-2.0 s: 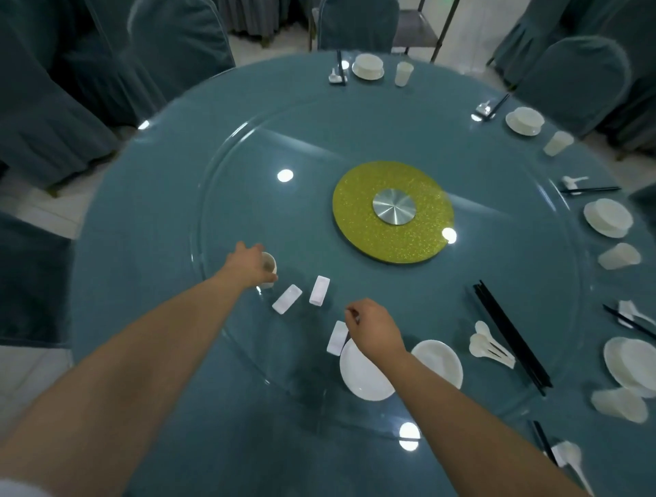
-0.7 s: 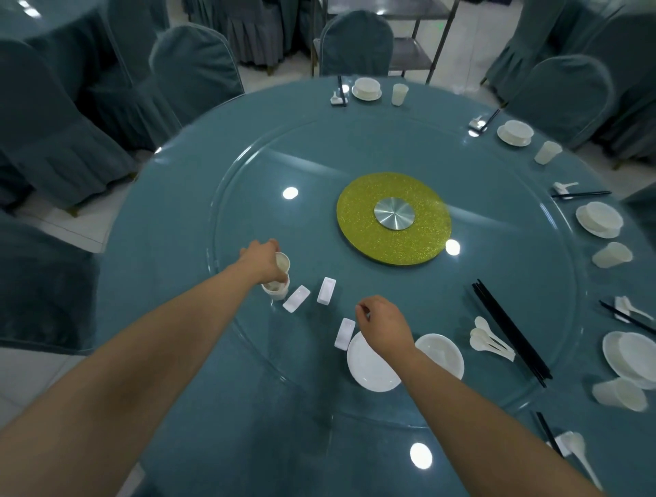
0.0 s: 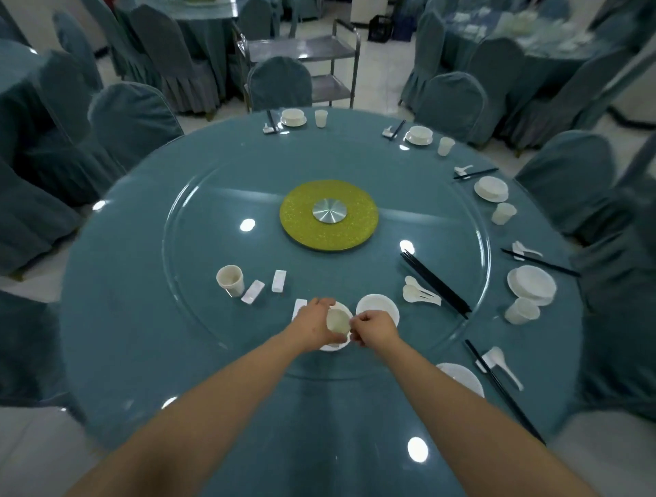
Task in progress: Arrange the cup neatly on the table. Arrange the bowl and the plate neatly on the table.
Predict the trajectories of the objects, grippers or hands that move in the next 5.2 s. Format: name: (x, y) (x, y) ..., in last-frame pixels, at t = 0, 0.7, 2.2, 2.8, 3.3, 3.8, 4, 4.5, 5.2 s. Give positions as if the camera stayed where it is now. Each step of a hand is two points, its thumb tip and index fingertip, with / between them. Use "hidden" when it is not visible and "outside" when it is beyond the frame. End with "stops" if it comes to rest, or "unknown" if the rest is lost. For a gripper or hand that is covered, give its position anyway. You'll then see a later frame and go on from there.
white cup: (338, 321) (401, 398) stops
left hand: (346, 340)/(332, 305) (385, 400)/(389, 398) outside outside outside outside outside outside (105, 329)/(111, 330)
right hand: (357, 326)/(352, 330) (421, 406)/(412, 408) outside outside outside outside outside outside (127, 346)/(118, 345)

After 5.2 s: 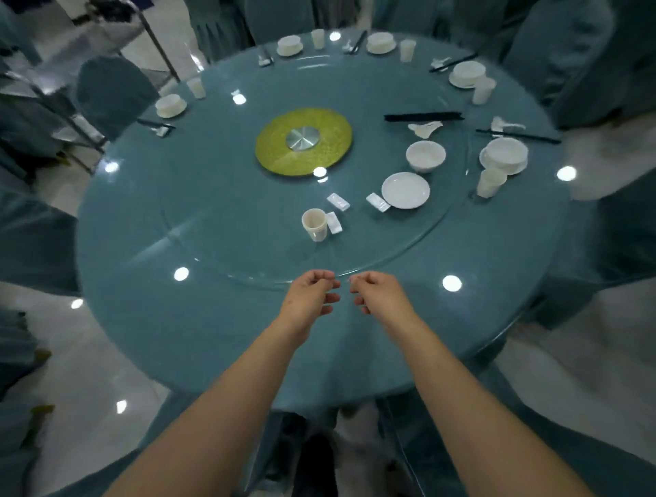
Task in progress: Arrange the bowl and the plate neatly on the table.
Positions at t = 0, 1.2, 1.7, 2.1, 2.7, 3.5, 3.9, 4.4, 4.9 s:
small white plate: (405, 191) (405, 191) (405, 191) (405, 191) (405, 191) (405, 191) (342, 241) (342, 240) (336, 236)
left hand: (329, 282)/(335, 277) (303, 281)/(304, 267) (282, 287)/(282, 271) (282, 275)/(282, 272) (297, 270)/(299, 268) (286, 255)/(287, 261) (308, 225)/(315, 223) (314, 223)/(319, 226) (304, 220)/(309, 222)
right hand: (354, 278)/(349, 283) (350, 268)/(350, 261) (335, 281)/(328, 270) (328, 273)/(320, 264) (347, 266)/(346, 261) (347, 253)/(344, 258) (355, 240)/(353, 239) (356, 242)/(351, 244) (350, 238)/(351, 243)

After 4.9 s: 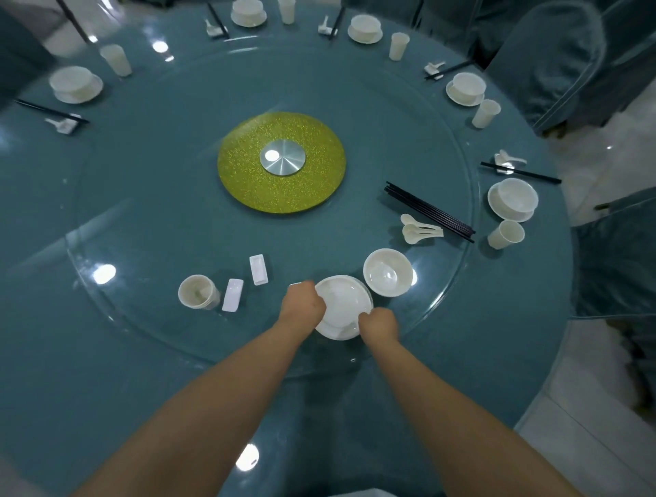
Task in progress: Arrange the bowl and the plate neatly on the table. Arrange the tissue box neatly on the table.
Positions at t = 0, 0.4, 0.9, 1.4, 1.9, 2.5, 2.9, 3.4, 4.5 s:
small white plate: (341, 306) (358, 340) (461, 381) (459, 380) (444, 379) stops
white bowl: (388, 272) (388, 272) (388, 272) (388, 272) (388, 272) (393, 268) (393, 271) (394, 271) (462, 372)
left hand: (308, 300)/(312, 299) (317, 314)/(322, 309) (393, 347)/(392, 353) (407, 349)/(405, 351) (377, 294)/(375, 298) (365, 267)/(366, 273) (370, 274)/(372, 277) (368, 268)/(368, 264) (417, 340)/(415, 348)
right hand: (366, 319)/(365, 321) (385, 338)/(382, 334) (473, 401)/(471, 399) (477, 412)/(470, 416) (453, 332)/(443, 335) (417, 282)/(406, 287) (414, 282)/(408, 285) (419, 280)/(412, 278) (484, 390)/(477, 393)

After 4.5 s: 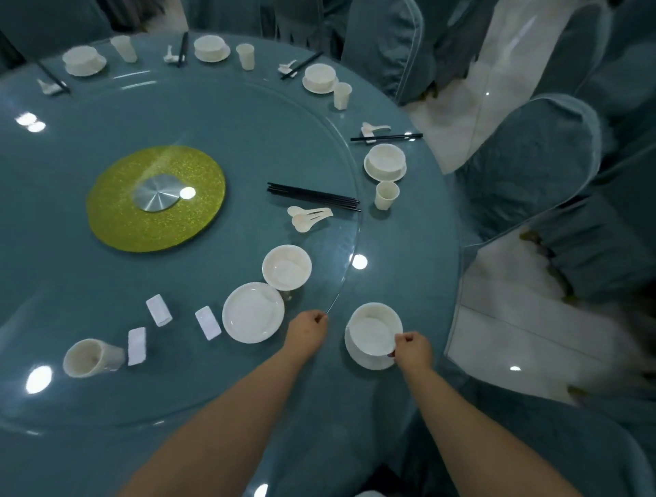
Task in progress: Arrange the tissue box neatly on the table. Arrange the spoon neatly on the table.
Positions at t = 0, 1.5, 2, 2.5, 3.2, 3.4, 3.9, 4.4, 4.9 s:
white rectangular chopstick rest: (208, 323) (209, 322) (217, 314) (307, 292) (387, 272) (384, 271) (382, 274) stops
left hand: (324, 317)/(327, 325) (216, 337)/(196, 309) (223, 328)/(209, 298) (304, 313)/(303, 279) (349, 272)/(341, 257) (352, 269)/(347, 261) (331, 255)/(328, 244) (284, 220)/(286, 217) (280, 215)/(282, 209)
right hand: (399, 337)/(395, 342) (251, 306)/(250, 314) (229, 311)/(225, 321) (301, 293)/(301, 310) (378, 280)/(389, 281) (376, 279)/(388, 277) (354, 249)/(361, 247) (341, 199)/(338, 203) (342, 202)/(340, 203)

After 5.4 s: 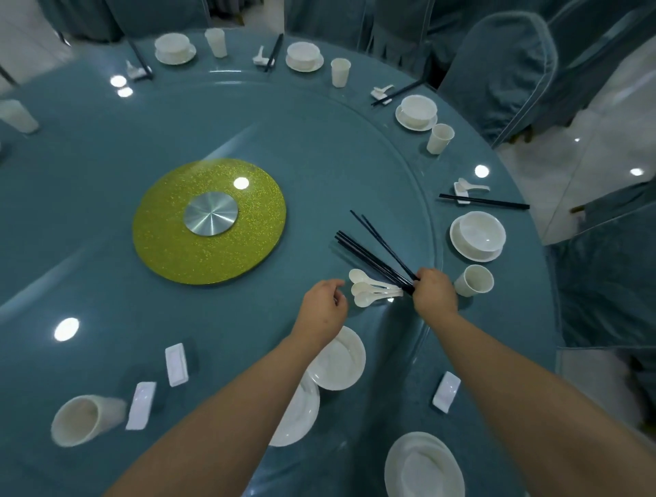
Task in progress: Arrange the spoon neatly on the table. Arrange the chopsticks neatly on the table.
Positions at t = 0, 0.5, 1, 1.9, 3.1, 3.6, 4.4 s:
pair of black chopsticks: (386, 247) (323, 383) (315, 461) (454, 415) (448, 411) stops
white ceramic soup spoon: (373, 297) (373, 297) (373, 297) (373, 297) (373, 297) (372, 298) (386, 316)
left hand: (339, 291)/(341, 280) (316, 375)/(325, 376) (312, 431)/(314, 433) (419, 422)/(413, 412) (396, 368)/(401, 364) (350, 312)/(356, 307) (347, 321)/(360, 319)
right hand: (423, 284)/(421, 288) (355, 418)/(354, 429) (362, 491)/outside (471, 438)/(471, 437) (447, 376)/(442, 366) (393, 305)/(388, 300) (413, 320)/(403, 317)

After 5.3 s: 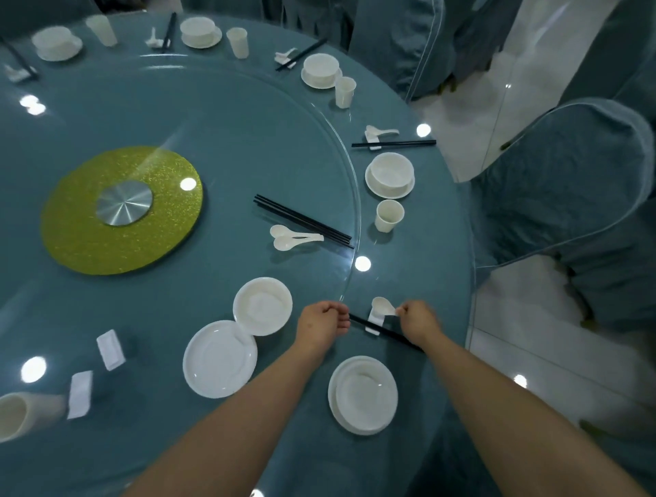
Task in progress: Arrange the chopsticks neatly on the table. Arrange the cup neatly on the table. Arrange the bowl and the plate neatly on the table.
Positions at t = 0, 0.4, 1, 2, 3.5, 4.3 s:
white cup: (17, 415) (17, 415) (17, 415) (19, 408) (75, 453) (300, 457)
left hand: (329, 317)/(346, 314) (320, 326)/(335, 325) (194, 367)/(207, 363) (19, 423)/(1, 398) (79, 486)/(63, 422) outside
right hand: (405, 313)/(401, 319) (395, 307)/(397, 311) (284, 299)/(288, 307) (104, 401)/(119, 397) (83, 453)/(79, 466) (326, 468)/(315, 482)

